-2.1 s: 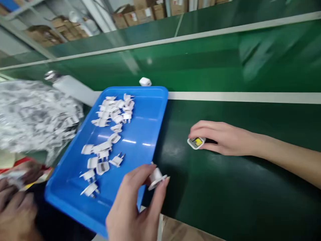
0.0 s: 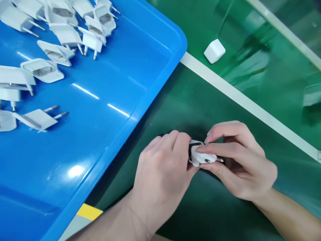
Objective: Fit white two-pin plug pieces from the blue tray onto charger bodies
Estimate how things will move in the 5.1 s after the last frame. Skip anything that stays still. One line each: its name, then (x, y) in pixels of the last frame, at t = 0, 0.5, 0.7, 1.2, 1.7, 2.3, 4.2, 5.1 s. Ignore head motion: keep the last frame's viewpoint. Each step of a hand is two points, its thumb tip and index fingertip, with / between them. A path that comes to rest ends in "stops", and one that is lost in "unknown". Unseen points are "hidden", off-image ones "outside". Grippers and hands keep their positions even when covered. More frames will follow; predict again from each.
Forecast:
white charger body: (194, 153) (194, 151) (194, 153) (205, 182) (177, 189) (197, 208) hidden hidden
white two-pin plug piece: (205, 157) (200, 154) (195, 148) (193, 169) (169, 179) (190, 197) hidden hidden
white charger body: (215, 51) (215, 51) (215, 51) (234, 76) (198, 137) (198, 149) (191, 139) (161, 189)
left hand: (193, 152)/(187, 154) (188, 153)/(187, 157) (208, 163)/(189, 150) (216, 203)/(205, 180) (193, 208)/(185, 177) (205, 207)/(205, 183) unknown
right hand: (203, 155)/(198, 153) (198, 155)/(191, 154) (229, 134)/(231, 86) (230, 84)/(236, 70) (193, 144)/(188, 126) outside/(204, 221) (207, 165)/(205, 140) (193, 41)/(198, 37)

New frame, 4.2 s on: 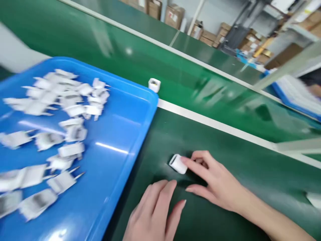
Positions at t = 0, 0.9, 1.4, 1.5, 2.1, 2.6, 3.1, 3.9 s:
white charger body: (178, 163) (166, 209) (169, 211) (170, 212) (174, 214) (174, 207) (180, 202) (177, 209)
white two-pin plug piece: (63, 181) (63, 181) (63, 181) (63, 181) (130, 183) (183, 193) (186, 189) (189, 204)
white charger body: (154, 85) (171, 101) (169, 162) stops
right hand: (197, 180)/(190, 160) (166, 98)/(169, 92) (158, 170)/(148, 148) (132, 180)/(117, 166) (137, 189)/(122, 184) (202, 200)/(192, 207) (199, 194)/(190, 192) (195, 205)/(188, 205)

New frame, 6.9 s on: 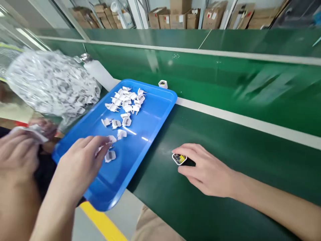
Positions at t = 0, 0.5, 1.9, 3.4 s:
white charger body: (180, 159) (191, 146) (185, 169) (195, 169)
white two-pin plug piece: (110, 141) (191, 154) hidden (193, 167)
left hand: (116, 141)/(109, 142) (187, 159)/(185, 150) (191, 168)/(184, 159) (186, 165)/(185, 161)
right hand: (191, 169)/(186, 176) (196, 151)/(189, 147) unknown

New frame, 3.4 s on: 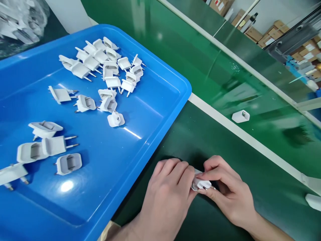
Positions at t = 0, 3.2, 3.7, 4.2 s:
white charger body: (241, 116) hidden (179, 200) (174, 188)
white two-pin plug piece: (116, 119) (116, 119) (116, 119) (165, 151)

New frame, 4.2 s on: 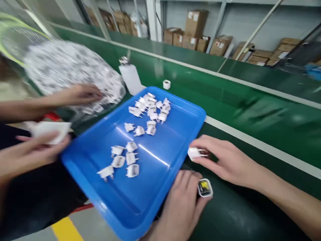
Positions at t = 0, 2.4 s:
white charger body: (205, 188) (220, 198)
white two-pin plug piece: (195, 153) (225, 204)
left hand: (199, 191)/(193, 177) (223, 199)/(222, 191)
right hand: (195, 159)/(190, 154) (240, 201)/(222, 196)

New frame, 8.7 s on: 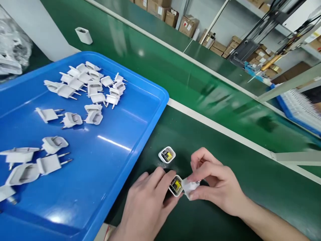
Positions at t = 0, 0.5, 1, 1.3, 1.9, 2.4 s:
white charger body: (176, 185) (174, 186) (174, 183) (174, 182) (181, 202) (184, 199)
white two-pin plug piece: (190, 187) (178, 189) (177, 186) (178, 186) (177, 186) (182, 186)
left hand: (171, 185)/(176, 177) (171, 182)/(169, 193) (168, 183)/(171, 190) (174, 181)/(168, 192) (188, 206)/(169, 207) (189, 206)/(172, 209)
right hand: (190, 195)/(192, 186) (178, 194)/(176, 188) (178, 190)/(174, 189) (173, 189)/(178, 194) (186, 221)/(179, 205) (192, 215)/(185, 201)

